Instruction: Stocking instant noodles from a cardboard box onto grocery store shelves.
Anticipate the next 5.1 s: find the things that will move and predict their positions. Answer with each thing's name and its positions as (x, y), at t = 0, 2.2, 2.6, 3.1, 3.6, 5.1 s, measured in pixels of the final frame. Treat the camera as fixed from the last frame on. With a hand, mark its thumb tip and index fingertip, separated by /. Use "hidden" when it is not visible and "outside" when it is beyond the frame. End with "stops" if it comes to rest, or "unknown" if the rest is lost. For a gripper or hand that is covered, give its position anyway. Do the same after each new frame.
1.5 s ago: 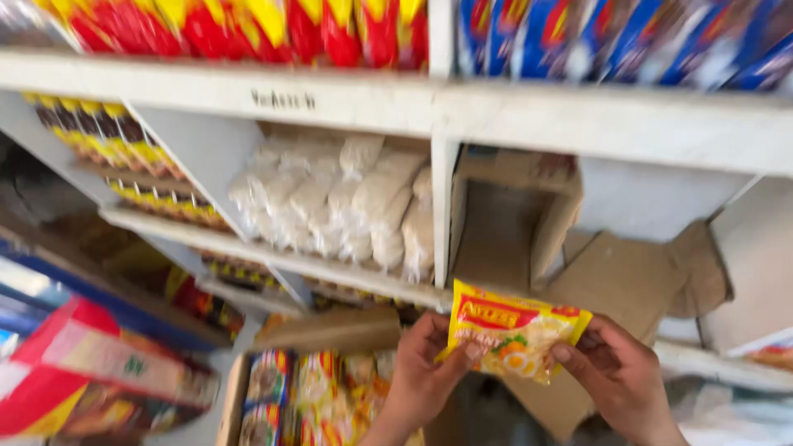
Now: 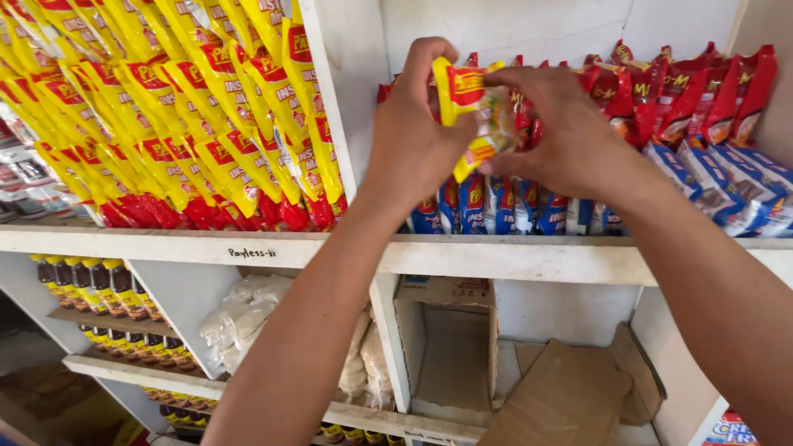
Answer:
left hand: (469, 128)/(452, 56) outside outside outside outside outside

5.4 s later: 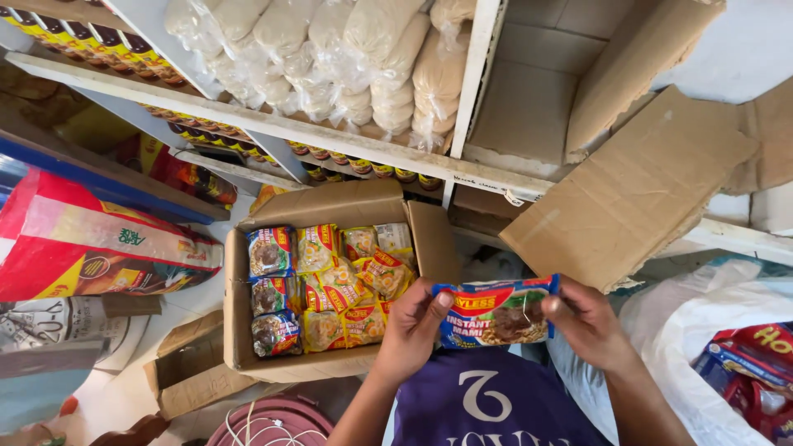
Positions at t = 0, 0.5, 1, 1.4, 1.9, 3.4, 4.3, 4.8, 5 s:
blue instant noodle packet: (496, 312) (511, 293) (487, 285) (493, 286) (501, 294) (505, 285) (477, 188) (472, 158) (462, 139)
left hand: (445, 295)/(450, 302) (474, 286)/(458, 263) (468, 305)/(468, 280) (459, 296)/(469, 282) (449, 285)/(459, 287) (466, 307)/(460, 290) (480, 248)/(420, 183) (478, 218)/(406, 145) (470, 204)/(402, 121)
right hand: (545, 305)/(530, 294) (549, 293)/(528, 269) (545, 291)/(553, 255) (554, 280)/(545, 284) (549, 277)/(559, 242) (533, 308)/(525, 283) unknown

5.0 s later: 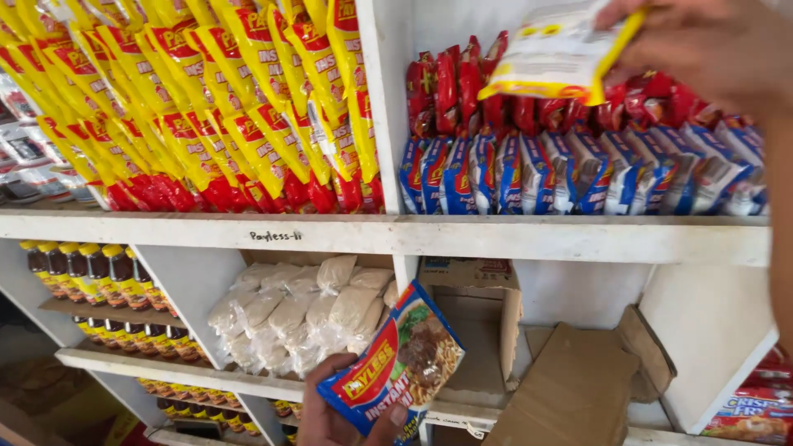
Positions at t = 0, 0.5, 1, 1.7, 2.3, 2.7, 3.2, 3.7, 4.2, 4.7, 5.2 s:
yellow instant noodle packet: (560, 52) (730, 108) outside outside hidden hidden hidden hidden hidden hidden hidden
blue instant noodle packet: (394, 368) (364, 308) (390, 155) (417, 95) (424, 110) (430, 113) (387, 129) hidden hidden hidden hidden
left hand: (397, 411)/(354, 361) (378, 352)/(322, 301) (410, 202)/(366, 144) (425, 122)/(403, 93) (426, 96)/(406, 76) (428, 97)/(417, 66) (419, 358)/(356, 299) outside outside outside outside
right hand: (625, 53)/(607, 26) (775, 113)/(772, 71) (589, 160)/(588, 95) (458, 135)/(423, 75) (438, 138)/(410, 71) (455, 129)/(425, 68) (453, 146)/(438, 99) (466, 426)/(454, 411) outside outside outside

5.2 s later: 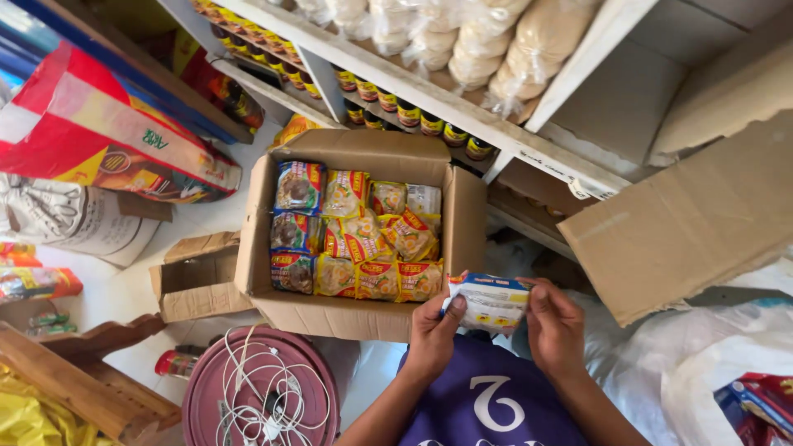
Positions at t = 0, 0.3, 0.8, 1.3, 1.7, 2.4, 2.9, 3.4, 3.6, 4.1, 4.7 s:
blue instant noodle packet: (488, 304) (526, 313) (536, 311) (541, 306) (552, 319) (532, 300) (550, 292) (558, 264) (545, 269) (559, 291) (545, 276)
left hand: (464, 303)/(473, 284) (500, 314)/(501, 304) (483, 296)/(488, 298) (489, 283)/(490, 280) (498, 286)/(500, 282) (470, 265)/(473, 266) (482, 257)/(483, 259) (535, 313)/(536, 272) (506, 285)/(522, 278) (518, 308)/(536, 278) (530, 297)/(523, 267)
right hand: (536, 295)/(518, 283) (581, 302)/(564, 293) (589, 294)/(590, 295) (596, 288)/(601, 287) (607, 300)/(611, 297) (585, 315)/(578, 330) (590, 306)/(597, 326) (537, 325)/(551, 321) (539, 334)/(554, 322) (606, 296)/(600, 291) (663, 290)/(643, 238)

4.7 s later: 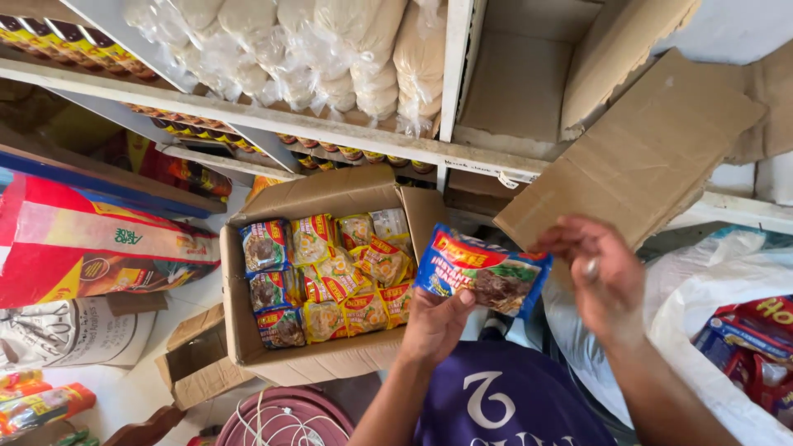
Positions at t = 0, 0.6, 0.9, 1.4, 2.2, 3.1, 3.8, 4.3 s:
blue instant noodle packet: (482, 273) (502, 304) (504, 298) (499, 298) (521, 261) hidden hidden hidden
left hand: (476, 296)/(464, 269) (456, 300)/(475, 276) (456, 292)/(468, 269) (456, 273)/(463, 310) (465, 248)/(481, 254) unknown
right hand: (570, 262)/(553, 217) (555, 296)/(533, 275) (556, 281)/(541, 275) (545, 263)/(534, 284) (563, 262)/(564, 234) unknown

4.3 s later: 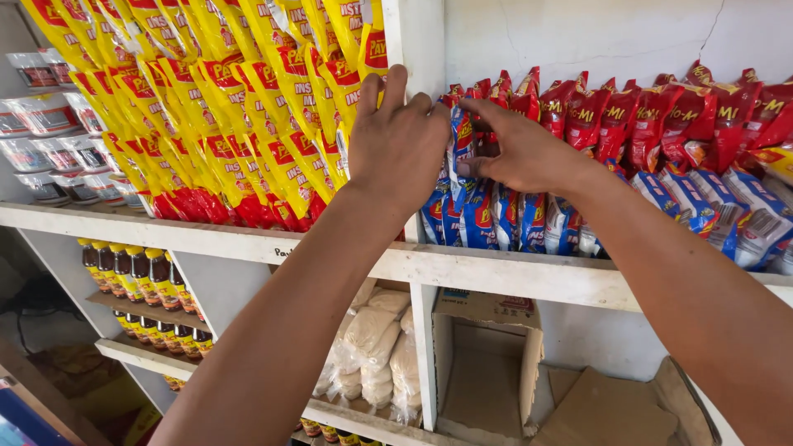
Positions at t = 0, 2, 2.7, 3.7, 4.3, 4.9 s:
left hand: (423, 132)/(424, 122) outside outside outside outside outside
right hand: (467, 173)/(462, 101) outside outside outside outside outside

